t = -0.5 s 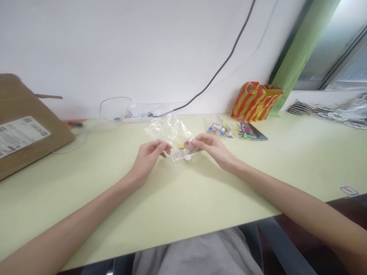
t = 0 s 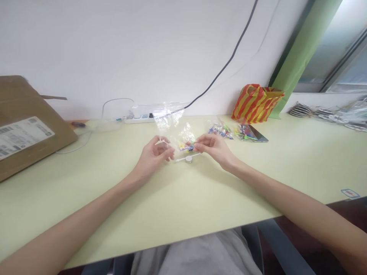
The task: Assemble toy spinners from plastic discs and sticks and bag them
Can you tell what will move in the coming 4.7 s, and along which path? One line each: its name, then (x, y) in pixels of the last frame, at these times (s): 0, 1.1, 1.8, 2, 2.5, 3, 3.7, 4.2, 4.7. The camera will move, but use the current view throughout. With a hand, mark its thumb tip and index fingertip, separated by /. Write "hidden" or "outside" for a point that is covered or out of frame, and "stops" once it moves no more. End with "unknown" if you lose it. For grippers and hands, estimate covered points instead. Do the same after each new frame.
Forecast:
clear plastic bag: (173, 130) (175, 130) (144, 125) (149, 137) (142, 138) stops
clear plastic bag: (220, 130) (220, 130) (220, 130) (220, 130) (218, 127) (226, 121) (191, 137) (222, 122) hidden
bunch of colorful toy spinners: (221, 132) (221, 132) (221, 132) (221, 132) (218, 129) (225, 123) (194, 138) (215, 127) (211, 128)
left hand: (176, 149)/(170, 144) (174, 149)/(172, 154) (146, 133)/(148, 133) (142, 139)/(140, 130) (156, 148)/(158, 139) (152, 146)/(151, 135) (170, 144)/(173, 149) (175, 154)/(181, 153) (183, 168)/(193, 156)
right hand: (193, 144)/(196, 146) (191, 151)/(189, 142) (215, 132)/(212, 127) (223, 130)/(222, 122) (213, 139)/(218, 125) (222, 122)/(226, 117) (200, 132)/(200, 137) (218, 118)/(218, 124) (217, 115)/(217, 119)

